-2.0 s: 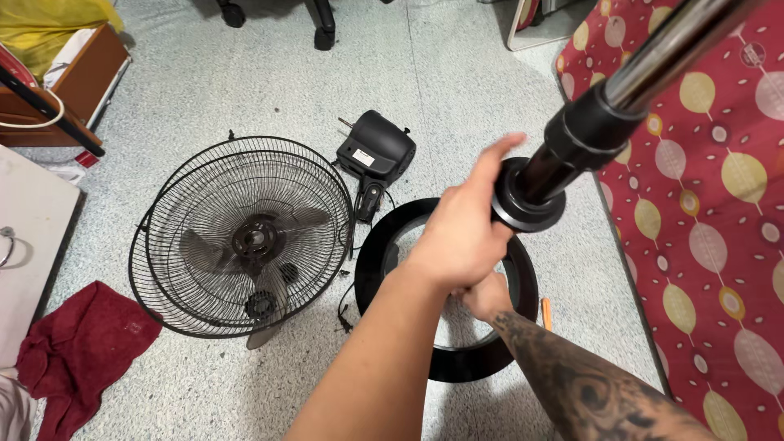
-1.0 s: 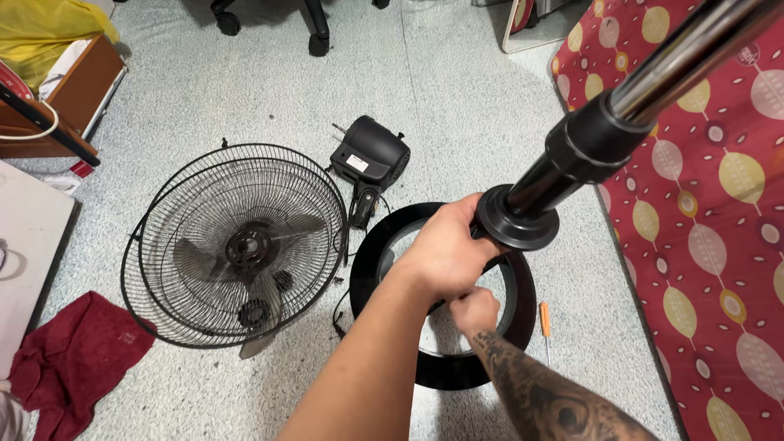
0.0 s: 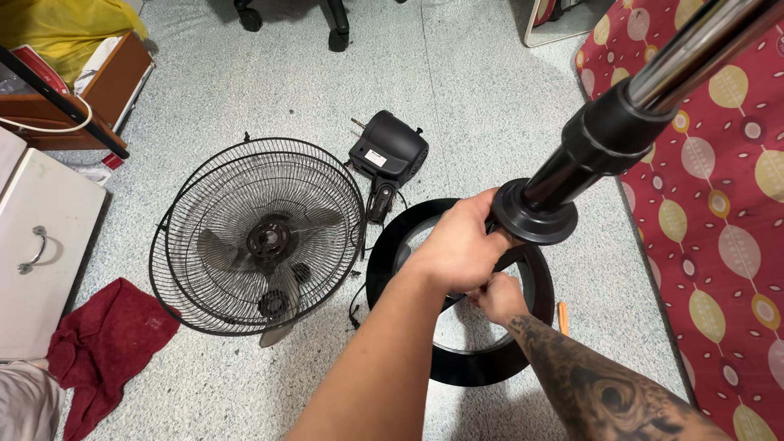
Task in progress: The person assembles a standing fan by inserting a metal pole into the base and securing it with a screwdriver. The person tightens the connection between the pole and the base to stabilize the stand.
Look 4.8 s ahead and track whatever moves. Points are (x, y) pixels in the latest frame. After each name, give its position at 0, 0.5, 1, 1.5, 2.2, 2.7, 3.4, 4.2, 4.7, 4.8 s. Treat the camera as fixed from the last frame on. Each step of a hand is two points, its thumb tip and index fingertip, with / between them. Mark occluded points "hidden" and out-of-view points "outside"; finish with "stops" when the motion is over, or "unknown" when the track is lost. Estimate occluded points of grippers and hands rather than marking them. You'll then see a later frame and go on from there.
black and chrome fan pole: (605, 135) (618, 153) (597, 140) (601, 138) (599, 138) (590, 132) stops
black plastic collar ring: (534, 213) (539, 224) (522, 219) (523, 216) (525, 216) (524, 214) (518, 216) stops
left hand: (524, 235)/(524, 204) (519, 245)/(525, 213) (513, 238)/(514, 218) (519, 235)/(515, 213) (517, 237)/(518, 213) (516, 236)/(517, 210) (509, 240)/(512, 213) stops

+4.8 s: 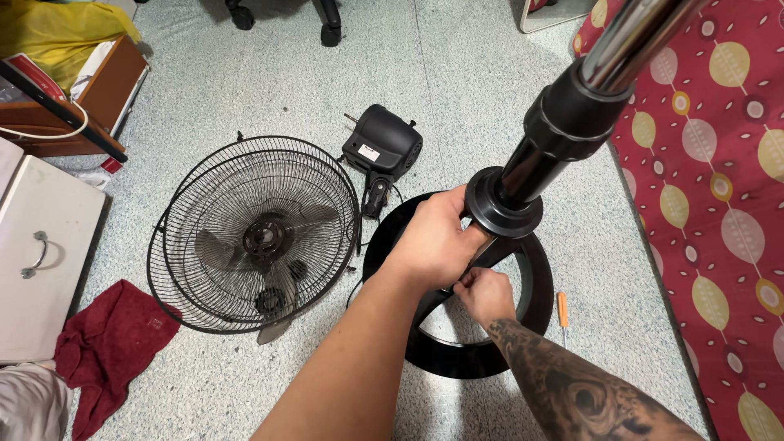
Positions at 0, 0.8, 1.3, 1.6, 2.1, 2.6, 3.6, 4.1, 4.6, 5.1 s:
black and chrome fan pole: (570, 118) (567, 119) (578, 149) (589, 139) (608, 120) (609, 122) (613, 128) (619, 128) stops
black plastic collar ring: (503, 203) (499, 198) (506, 216) (507, 211) (513, 204) (518, 204) stops
left hand: (493, 227)/(495, 201) (493, 219)/(493, 195) (491, 239)/(502, 212) (496, 231)/(502, 209) (505, 226)/(508, 202) (507, 226)/(511, 202) stops
right hand: (457, 287)/(465, 287) (478, 296)/(484, 277) (467, 285)/(471, 278) (464, 282)/(471, 277) (461, 285)/(468, 281) (462, 288)/(472, 285) (457, 288)/(464, 282) (462, 289)/(465, 281) (461, 284)/(464, 277) (458, 283)/(461, 275)

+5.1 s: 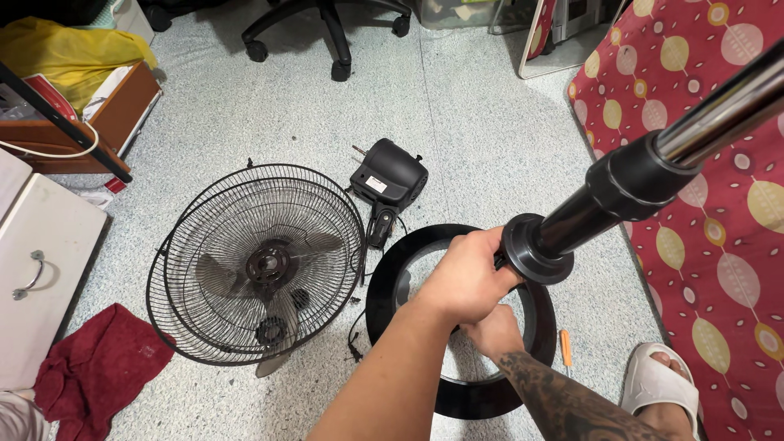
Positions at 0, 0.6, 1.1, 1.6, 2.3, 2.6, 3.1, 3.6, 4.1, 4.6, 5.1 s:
black and chrome fan pole: (632, 179) (635, 176) (635, 175) (633, 174) (634, 173) (633, 173) (635, 174) (630, 176) (608, 173) (614, 175) (579, 172)
black plastic collar ring: (537, 250) (537, 247) (537, 247) (536, 247) (536, 246) (534, 246) (537, 247) (534, 250) (506, 262) (482, 285) (482, 277)
left hand: (527, 272)/(530, 246) (532, 270)/(534, 242) (527, 271)/(531, 244) (528, 270)/(528, 244) (530, 271)/(531, 241) (526, 270)/(527, 245) (527, 270)/(531, 241) (529, 271)/(529, 243) (503, 281)/(494, 264) (468, 283)/(476, 277) (436, 278)/(453, 285)

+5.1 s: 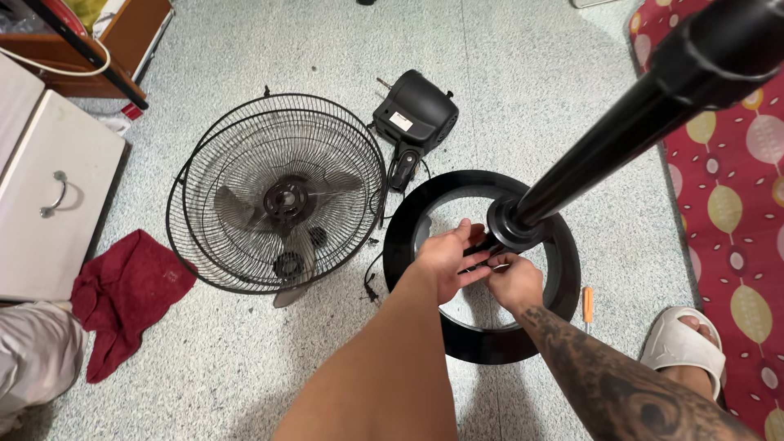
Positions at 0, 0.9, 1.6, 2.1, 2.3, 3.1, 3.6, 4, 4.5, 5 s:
black and chrome fan pole: (655, 108) (626, 174) (634, 137) (643, 152) (649, 150) (658, 158) (652, 162) (662, 160) (684, 138) (598, 189)
black plastic collar ring: (516, 224) (494, 245) (501, 233) (505, 235) (505, 237) (524, 228) (525, 231) (523, 232) (517, 227) (504, 231)
left hand: (466, 222)/(482, 230) (479, 247)/(481, 239) (482, 235)/(482, 230) (486, 238)/(483, 231) (489, 234)/(488, 221) (521, 211)/(538, 199) (519, 214)/(533, 202) (517, 216)/(533, 204) (506, 214)/(526, 202) (494, 218)/(512, 204)
right hand: (488, 273)/(491, 271) (489, 272)/(499, 267) (485, 267)/(496, 266) (489, 271)/(493, 265) (488, 270)/(493, 264) (489, 270)/(496, 266) (488, 269)/(499, 267) (489, 268)/(498, 268) (588, 286)/(602, 285) (578, 308)/(587, 303)

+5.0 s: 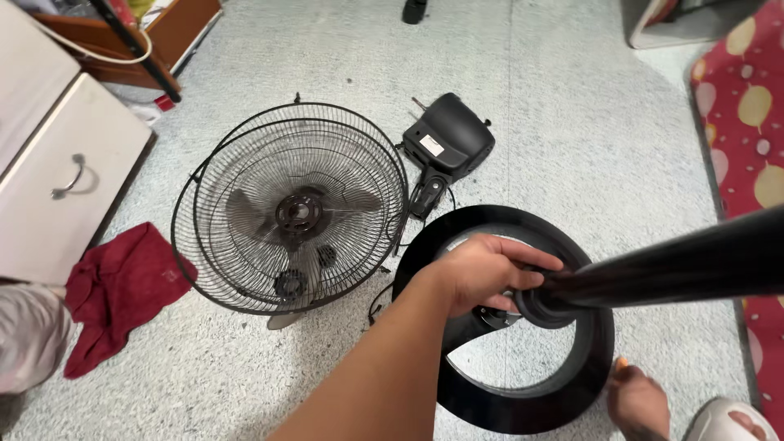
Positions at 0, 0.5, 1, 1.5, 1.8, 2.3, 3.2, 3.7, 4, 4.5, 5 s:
black and chrome fan pole: (674, 269) outside (711, 171) (687, 122) (675, 144) (696, 145) (720, 150) (720, 149) (720, 155) (724, 152) (729, 138)
orange-handled screwdriver: (620, 366) (630, 341) (632, 359) (639, 360) (638, 374) (634, 372) (620, 365) (624, 367) (625, 363) (621, 364) (585, 358)
left hand: (536, 281)/(559, 268) (552, 279)/(565, 262) (522, 301)/(527, 276) (517, 289)/(524, 267) (519, 287)/(529, 268) (520, 288)/(528, 267) (521, 290)/(532, 269) stops
right hand: (610, 376)/(622, 372) (610, 332)/(627, 309) (597, 328)/(595, 316) (591, 319)/(591, 312) (586, 330)/(586, 319) (584, 327)/(582, 319) (578, 328)/(577, 324) (580, 328)/(577, 322) (588, 323)/(588, 310) (575, 325)/(574, 322) (567, 335)/(563, 328)

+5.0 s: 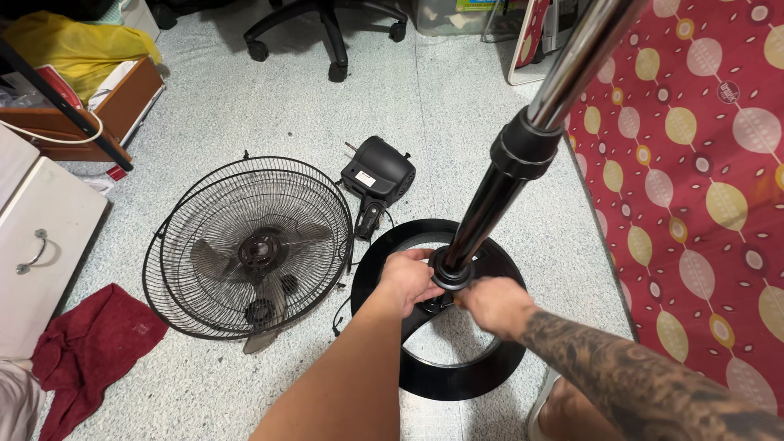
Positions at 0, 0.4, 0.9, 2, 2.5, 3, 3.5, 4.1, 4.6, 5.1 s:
black and chrome fan pole: (524, 147) (510, 137) (508, 148) (517, 151) stops
right hand: (468, 301)/(467, 298) (458, 303)/(459, 301) (466, 295)/(478, 290) (467, 303)/(474, 293) (477, 304)/(469, 281) (482, 307)/(477, 281) (470, 306)/(475, 294) (477, 312)/(467, 299) (478, 309)/(462, 294) (471, 304)/(473, 298)

